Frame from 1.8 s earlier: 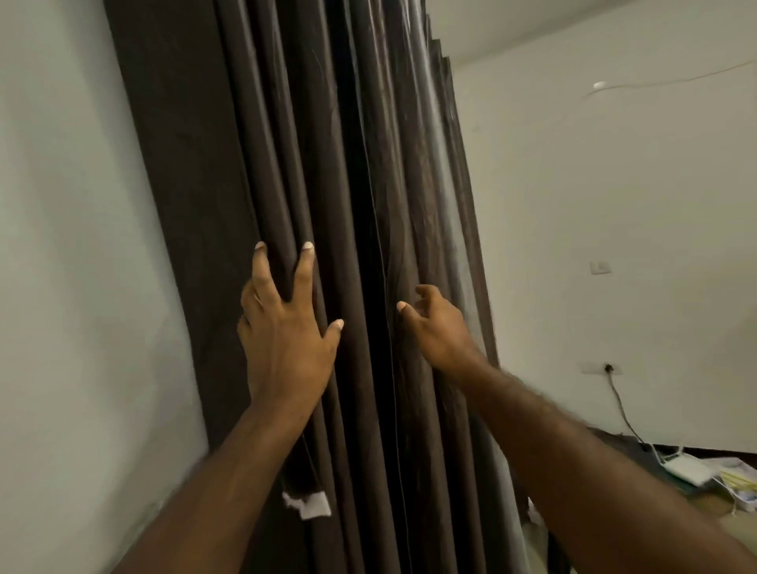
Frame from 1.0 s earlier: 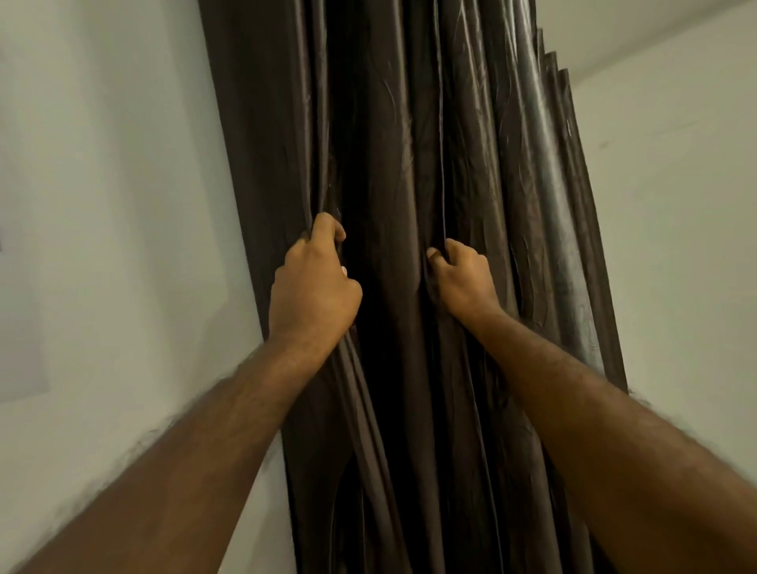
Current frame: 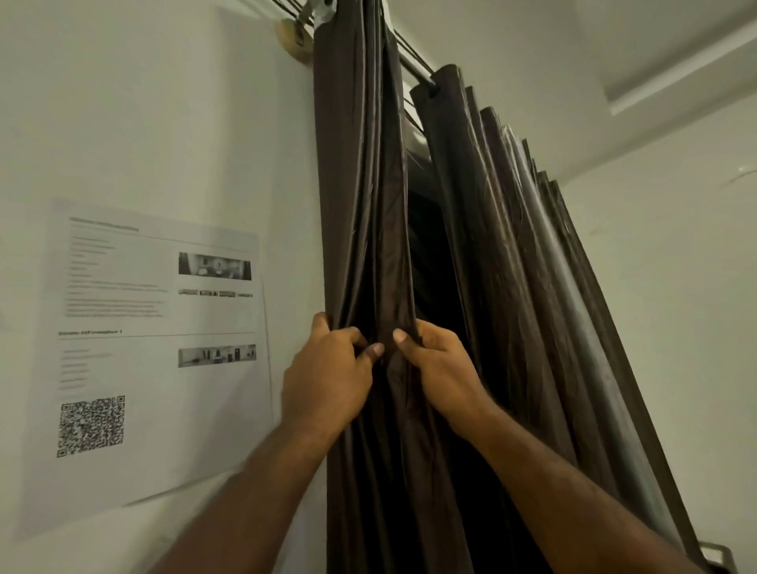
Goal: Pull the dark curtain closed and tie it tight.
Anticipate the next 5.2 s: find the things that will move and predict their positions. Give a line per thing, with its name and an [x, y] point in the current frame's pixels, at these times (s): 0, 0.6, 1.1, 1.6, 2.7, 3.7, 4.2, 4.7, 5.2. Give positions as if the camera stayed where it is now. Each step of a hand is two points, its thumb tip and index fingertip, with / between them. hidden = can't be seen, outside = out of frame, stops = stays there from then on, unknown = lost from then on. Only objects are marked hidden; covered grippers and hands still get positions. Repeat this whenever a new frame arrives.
dark brown curtain: [373, 308] [398, 295] [406, 293] [319, 290] [409, 435] [417, 510] [422, 507] [423, 491] [418, 493]
brown fabric tieback strap: outside outside outside outside outside outside outside [455, 563] [460, 567]
left hand: [381, 340]/[367, 344] [425, 353]/[421, 353] [387, 352]/[384, 303] [297, 347]/[315, 305] [358, 483]/[358, 439] outside [423, 563]/outside [417, 557]/[429, 569] outside
right hand: [397, 329]/[379, 336] [434, 322]/[427, 344] [438, 320]/[436, 326] [319, 301]/[309, 322] [447, 391]/[429, 374] [443, 486]/[442, 415] outside/[436, 495] [486, 556]/[455, 532] [475, 547]/[457, 563]

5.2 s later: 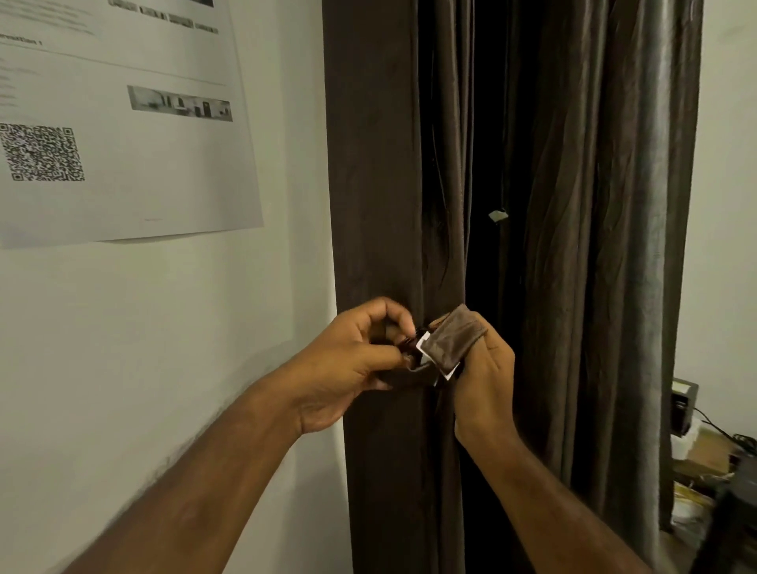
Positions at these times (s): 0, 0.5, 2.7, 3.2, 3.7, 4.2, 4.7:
dark brown curtain: [402, 272] [402, 274] hidden [387, 291] [422, 289] [423, 274] [423, 251]
brown fabric tieback strap: [440, 346] [409, 349] hidden [388, 365] [432, 353] [442, 340] [442, 323]
left hand: [407, 363]/[418, 336] [357, 379]/[364, 355] unknown
right hand: [450, 320]/[431, 331] [466, 316]/[446, 312] unknown

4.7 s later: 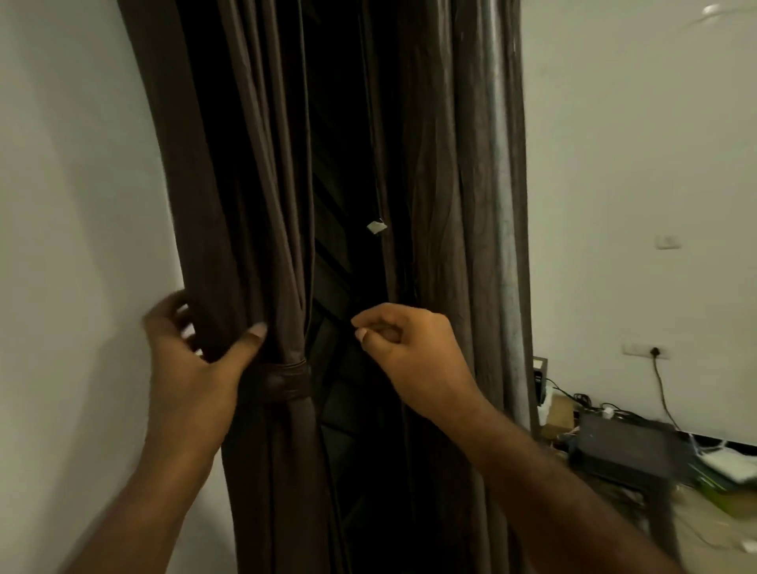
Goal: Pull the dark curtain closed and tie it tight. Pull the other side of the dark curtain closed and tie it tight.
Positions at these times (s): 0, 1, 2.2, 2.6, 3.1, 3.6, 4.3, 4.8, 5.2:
dark brown curtain: [248, 284] hidden [239, 99] stops
dark brown curtain: [444, 272] [443, 178] [317, 87] [393, 100] [417, 97] [426, 89] [366, 97] [397, 100] [409, 150]
left hand: [266, 325]/[205, 290] [427, 204]/[414, 170] [278, 143]/[281, 146] [387, 165]/[386, 166] [383, 158]/[371, 149] [430, 157]/[426, 169] [321, 173]/[339, 126] [402, 184]/[392, 128] [347, 181]/[312, 143]
right hand: [360, 330]/[349, 318] [463, 211]/[475, 205] [306, 97]/[297, 111] [398, 121]/[397, 75] [429, 128]/[416, 125] [424, 128]/[411, 132] [339, 122]/[333, 131] [368, 103]/[359, 125] [405, 144]/[405, 132]

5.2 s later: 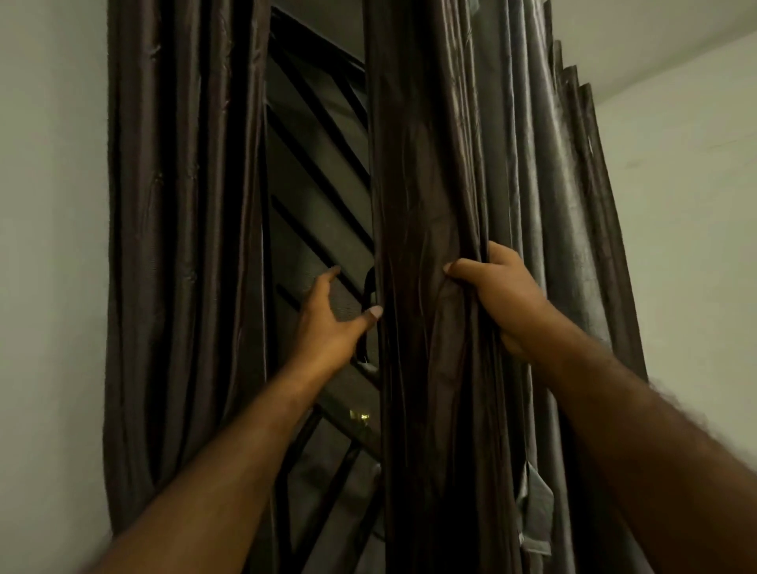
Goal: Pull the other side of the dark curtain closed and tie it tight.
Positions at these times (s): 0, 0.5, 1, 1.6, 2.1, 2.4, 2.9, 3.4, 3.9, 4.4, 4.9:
dark brown curtain: [432, 284] [429, 285] [408, 285] [390, 292] [379, 292] [381, 289] [380, 292] [376, 297] [379, 301] [383, 301] [389, 304]
brown fabric tieback strap: [365, 320] [374, 303] [411, 272] [403, 269] [388, 266] [388, 266] [392, 268] [384, 267] [379, 263] [381, 264] [385, 264]
left hand: [376, 308]/[344, 266] [382, 283]/[379, 277] [384, 273]/[390, 263] [389, 268]/[424, 284] [357, 229]/[418, 256] [414, 263]/[431, 263] [413, 263]/[427, 265] [410, 269]/[406, 267] [412, 271]/[403, 269] [411, 273]/[407, 268] [419, 278]/[417, 270]
right hand: [446, 266]/[446, 253] [440, 285]/[479, 204] [439, 257]/[421, 279] [452, 275]/[404, 274] [426, 268]/[398, 277] [422, 275]/[394, 285] [456, 289]/[458, 280] [449, 285]/[438, 273] [437, 285]/[427, 279] [436, 279]/[426, 277] [425, 278]/[431, 265]

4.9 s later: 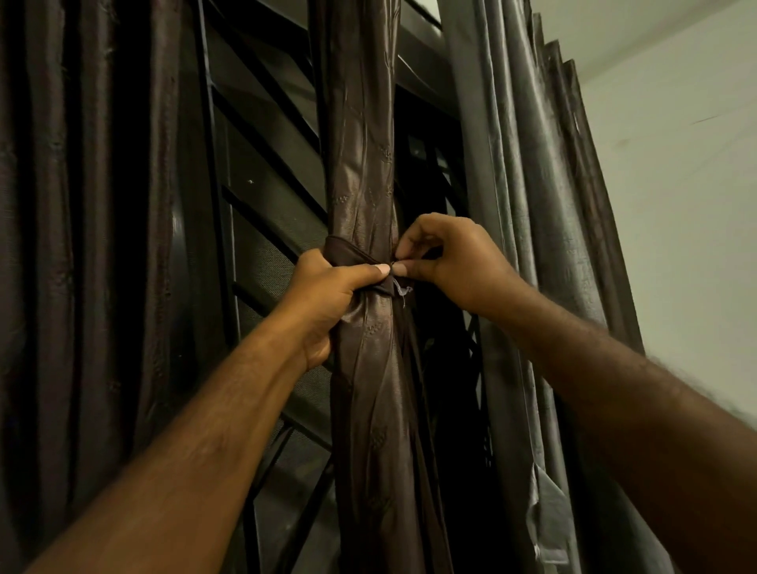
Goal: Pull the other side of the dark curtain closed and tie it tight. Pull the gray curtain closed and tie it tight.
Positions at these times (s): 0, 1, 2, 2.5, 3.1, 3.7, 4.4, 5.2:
dark brown curtain: [367, 302] [373, 311] [410, 241] stops
gray curtain: [550, 296] [550, 296] [550, 296] [578, 281] [593, 263] [572, 253] [502, 234] [556, 221]
brown fabric tieback strap: [357, 258] [363, 265] [387, 285] stops
left hand: [385, 270]/[383, 261] [400, 281]/[388, 269] [535, 282]/[526, 260] [556, 287]/[526, 246] [525, 258]/[503, 241] [508, 258]/[500, 235] [443, 243]/[437, 216] [481, 254]/[465, 221]
right hand: [394, 270]/[399, 254] [401, 287]/[402, 274] [545, 309]/[530, 307] [582, 285]/[604, 275] [557, 264]/[532, 269] [541, 264]/[555, 256] [479, 219]/[475, 215] [514, 235]/[519, 233]

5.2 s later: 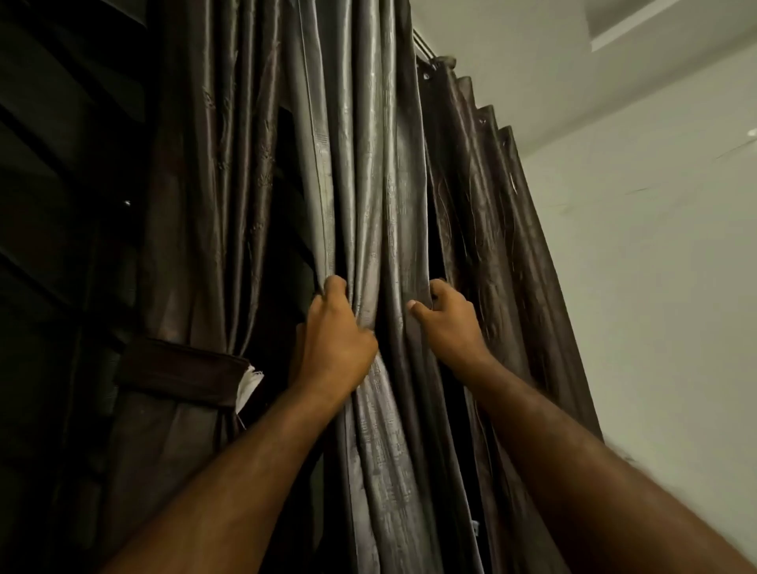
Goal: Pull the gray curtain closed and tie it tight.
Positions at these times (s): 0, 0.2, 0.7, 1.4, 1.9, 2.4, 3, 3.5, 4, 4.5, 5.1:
gray curtain: [378, 290] [376, 291] [384, 296] [377, 291] [380, 291] [364, 299] [366, 311] [372, 422] [371, 488] [365, 519] [372, 573]
left hand: [363, 324]/[342, 280] [342, 329]/[327, 275] [359, 332]/[346, 255] [363, 313]/[347, 302] [394, 314]/[389, 300] [351, 312]/[318, 260] [404, 380]/[377, 303] [368, 469]/[340, 394] [369, 467]/[359, 405] [315, 478]/[314, 432] [346, 514]/[346, 455]
right hand: [415, 300]/[418, 298] [422, 303]/[424, 261] [427, 295]/[425, 315] [409, 290]/[411, 311] [393, 292]/[377, 295] [400, 286]/[409, 311] [360, 305]/[365, 306] [376, 378]/[385, 301] [371, 390]/[354, 398] [393, 431]/[368, 409] [335, 432]/[350, 406]

